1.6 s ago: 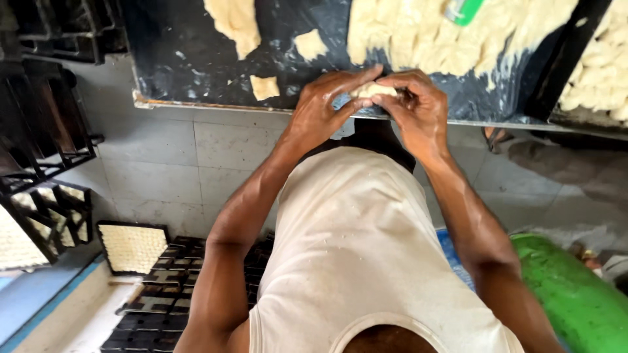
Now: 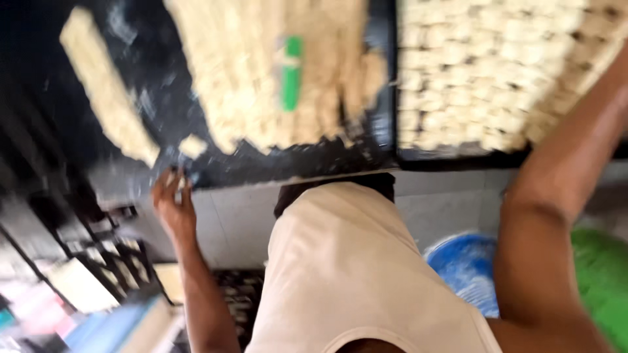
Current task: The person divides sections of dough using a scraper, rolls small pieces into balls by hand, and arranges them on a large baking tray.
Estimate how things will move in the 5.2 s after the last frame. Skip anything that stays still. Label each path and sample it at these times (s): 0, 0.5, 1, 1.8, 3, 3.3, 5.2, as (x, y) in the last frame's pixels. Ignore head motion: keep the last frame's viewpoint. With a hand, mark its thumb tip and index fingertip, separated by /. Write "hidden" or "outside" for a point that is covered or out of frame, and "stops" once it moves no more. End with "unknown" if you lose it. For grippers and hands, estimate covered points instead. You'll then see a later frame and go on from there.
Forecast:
small dough piece: hidden (134, 174) (154, 184) (212, 192) (239, 162) (279, 149) hidden
left hand: (185, 181)/(177, 166) (149, 173)/(142, 164) (167, 178)/(165, 166) (222, 198)/(226, 186) (244, 149)/(239, 135) (280, 157)/(278, 135) (123, 172)/(124, 159)

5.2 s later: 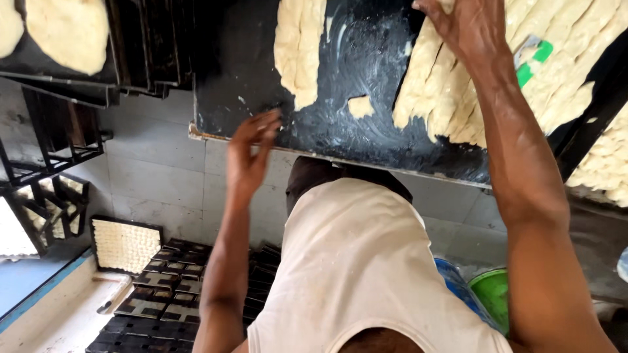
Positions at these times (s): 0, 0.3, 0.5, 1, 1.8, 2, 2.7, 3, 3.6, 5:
green-handled dough scraper: (530, 61) (530, 61) (530, 61) hidden hidden hidden hidden (474, 107) (333, 104) (493, 124)
long dough strip: hidden (411, 85) (454, 172) (371, 168) (442, 167) (462, 175) (404, 175) stops
left hand: (276, 129)/(282, 115) (388, 127)/(377, 80) (391, 140)/(407, 117) (312, 178)/(312, 142) (360, 156)/(356, 151) (358, 157)/(352, 148) (284, 155)/(274, 138) (285, 154)/(273, 133) (299, 158)/(294, 126) (339, 138)/(348, 125)

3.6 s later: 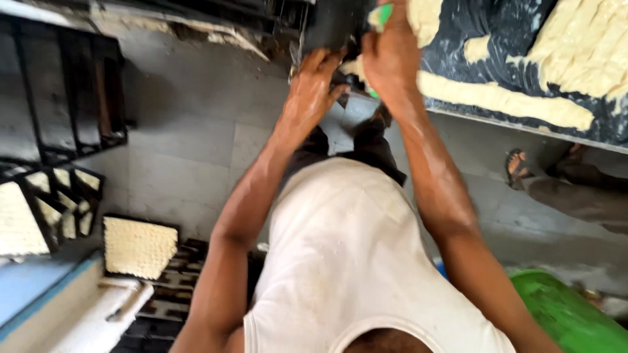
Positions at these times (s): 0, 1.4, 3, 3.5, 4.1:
green-handled dough scraper: (381, 29) (554, 59) hidden hidden outside
small dough piece: hidden hidden (475, 81) (489, 70) (477, 70)
left hand: (344, 87)/(343, 45) (392, 59)/(405, 41) (465, 97)/(488, 84) (491, 75)/(498, 58) (475, 78)/(486, 56)
right hand: (368, 24)/outside (560, 71)/(600, 42) outside (594, 116)/(594, 107) (495, 93)/(495, 73)

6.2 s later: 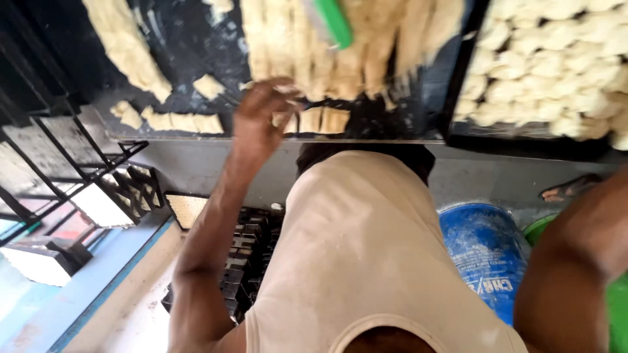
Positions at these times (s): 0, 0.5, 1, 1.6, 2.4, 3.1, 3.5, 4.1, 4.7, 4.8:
small dough piece: (285, 121) (254, 111) (182, 133) (199, 120) (329, 123) hidden hidden hidden hidden hidden
small dough piece: (310, 120) (310, 120) (310, 120) (310, 120) (310, 120) (310, 120) (310, 120) (138, 138) (188, 74) (193, 106)
small dough piece: hidden (298, 126) (285, 129) stops
left hand: (299, 106)/(302, 95) (245, 109)/(253, 96) (177, 133)/(185, 115) (205, 124)/(209, 98) (327, 121)/(344, 106) (241, 96)/(248, 85) (254, 145)/(258, 137) (133, 142)/(133, 121) (176, 81)/(174, 68) (185, 109)/(181, 90)

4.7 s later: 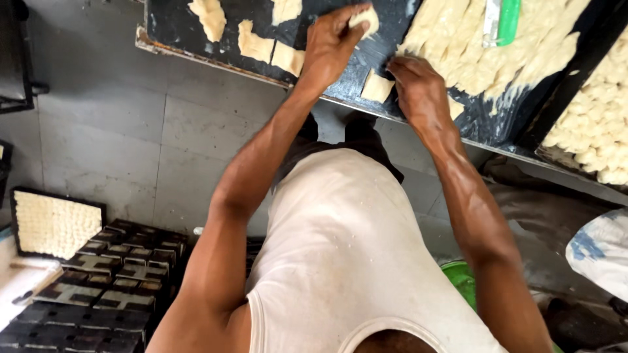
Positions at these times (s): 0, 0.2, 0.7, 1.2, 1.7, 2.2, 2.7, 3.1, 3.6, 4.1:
small dough piece: (364, 21) (387, 55) (390, 74) (461, 88) (599, 114) hidden hidden hidden hidden hidden
small dough piece: (377, 86) (377, 86) (377, 86) (377, 86) (377, 86) (377, 86) (368, 103) (319, 86) (310, 70) (357, 99)
ragged dough scrap: (399, 36) (399, 36) (399, 36) (399, 36) (399, 36) (399, 36) (399, 36) (387, 63) (372, 93) hidden
left hand: (366, 21)/(366, 7) (381, 54)/(392, 33) (388, 78)/(406, 50) (439, 87)/(449, 75) (491, 93)/(520, 86) (417, 82)/(428, 72) (364, 111)/(379, 101) (325, 97)/(314, 69) (314, 77)/(321, 55) (356, 104)/(372, 82)
right hand: (394, 72)/(385, 62) (402, 68)/(411, 57) (400, 80)/(404, 71) (439, 113)/(454, 94) (610, 127)/(583, 116) unknown

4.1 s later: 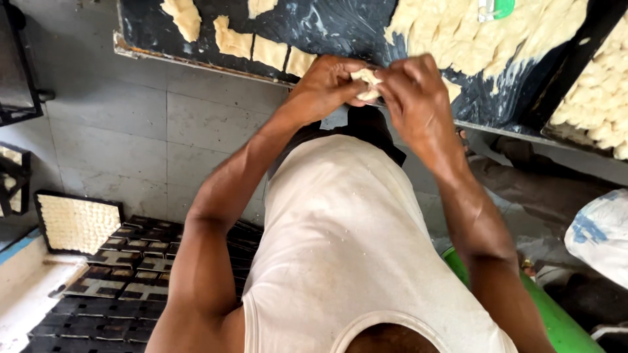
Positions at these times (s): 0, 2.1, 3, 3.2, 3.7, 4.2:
small dough piece: (451, 90) (432, 105) (371, 80) (366, 84) (341, 70) (377, 94)
left hand: (366, 89)/(383, 64) (426, 121)/(443, 110) (369, 84)/(377, 65) (361, 91)/(377, 62) (327, 84)/(343, 60) (364, 70)/(371, 58)
right hand: (375, 90)/(376, 72) (622, 92)/(625, 85) (448, 123)/(457, 107) (372, 91)/(384, 65) (334, 80)/(349, 60) (402, 104)/(396, 87)

